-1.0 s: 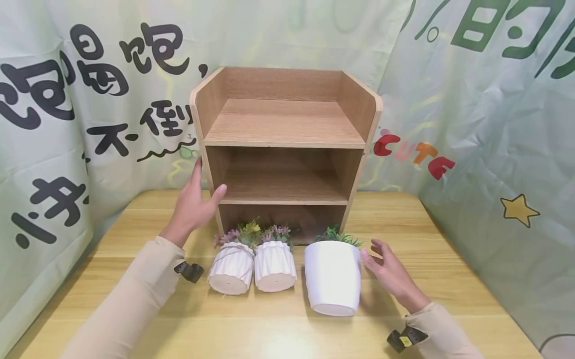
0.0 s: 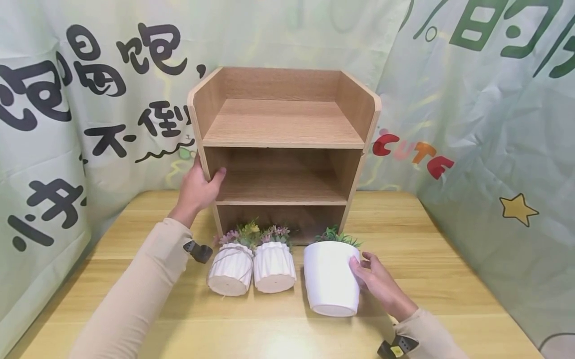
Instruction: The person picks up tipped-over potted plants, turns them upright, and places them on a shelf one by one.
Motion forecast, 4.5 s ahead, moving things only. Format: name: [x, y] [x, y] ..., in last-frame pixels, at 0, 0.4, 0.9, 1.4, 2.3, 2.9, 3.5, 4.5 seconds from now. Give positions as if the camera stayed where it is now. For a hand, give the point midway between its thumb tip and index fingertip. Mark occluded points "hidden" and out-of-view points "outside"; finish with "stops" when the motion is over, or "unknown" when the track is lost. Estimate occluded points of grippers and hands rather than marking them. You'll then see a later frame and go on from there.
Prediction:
large white pot with red flowers: [332, 273] [331, 274] [332, 274] [333, 275] [335, 274] [335, 273] [338, 271] [341, 259]
right hand: [363, 257] [358, 262] [352, 264] [355, 264] [359, 262] [361, 259] [364, 255] [369, 243]

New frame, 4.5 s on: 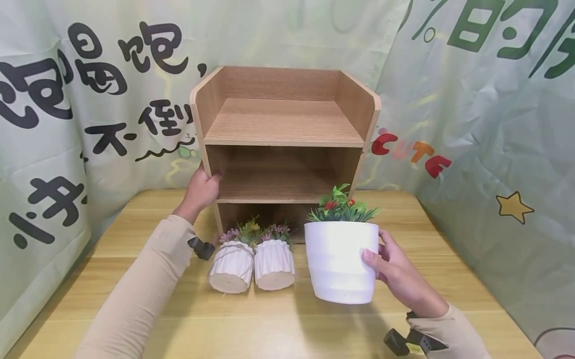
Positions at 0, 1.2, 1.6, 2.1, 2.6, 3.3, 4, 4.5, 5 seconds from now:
large white pot with red flowers: [341, 256] [344, 238] [346, 232] [345, 221] [347, 213] [351, 199] [354, 179] [356, 163] [353, 144]
right hand: [368, 240] [372, 221] [374, 216] [374, 205] [377, 196] [383, 183] [389, 164] [394, 148] [389, 131]

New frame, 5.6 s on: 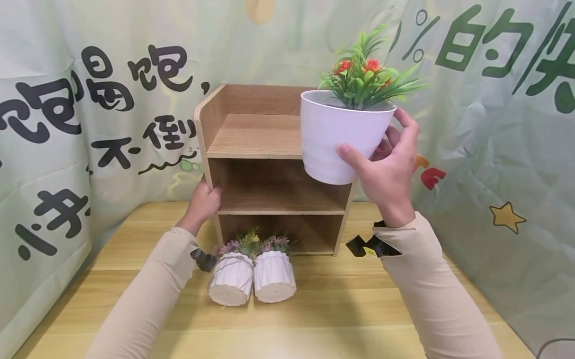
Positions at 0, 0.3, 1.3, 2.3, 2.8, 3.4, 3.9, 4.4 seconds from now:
large white pot with red flowers: [344, 135] [342, 129] [340, 125] [338, 119] [337, 117] stops
right hand: [371, 124] [366, 120] [357, 117] [349, 113] [344, 110] [332, 120] stops

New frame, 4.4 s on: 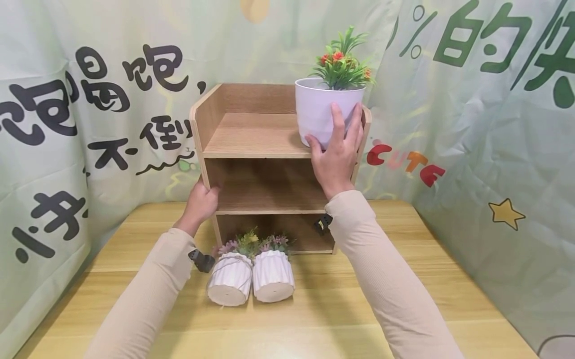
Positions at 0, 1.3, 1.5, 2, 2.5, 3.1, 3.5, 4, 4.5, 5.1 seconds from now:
right hand: [325, 119] [334, 134] [334, 141] [326, 166] [320, 191] [311, 209] [305, 219] [297, 237] [287, 252] [271, 271]

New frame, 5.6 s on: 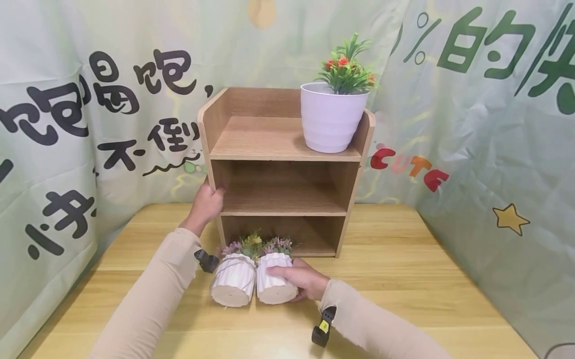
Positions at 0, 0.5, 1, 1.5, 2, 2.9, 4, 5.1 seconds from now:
small white ribbed pot with pink flowers: [276, 276] [276, 277] [276, 276] [275, 277] [277, 279] [278, 278] [279, 265] [282, 246]
right hand: [274, 275] [274, 274] [276, 271] [275, 273] [278, 272] [283, 271] [287, 256] [290, 236]

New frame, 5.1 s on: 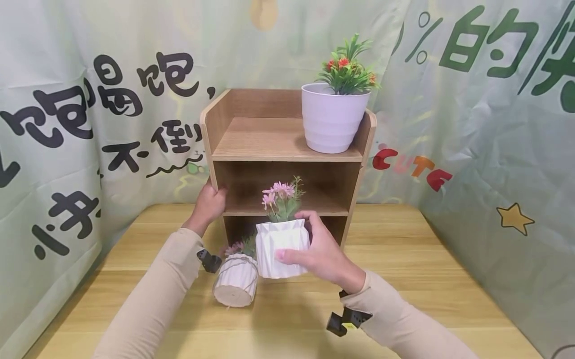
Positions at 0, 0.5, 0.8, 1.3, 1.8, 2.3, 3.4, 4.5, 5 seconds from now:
small white ribbed pot with pink flowers: [283, 246] [283, 233] [283, 223] [281, 208] [279, 190] [279, 172] [274, 146] [277, 134] [277, 133]
right hand: [291, 236] [291, 222] [291, 211] [291, 198] [289, 182] [288, 164] [284, 141] [286, 127] [283, 128]

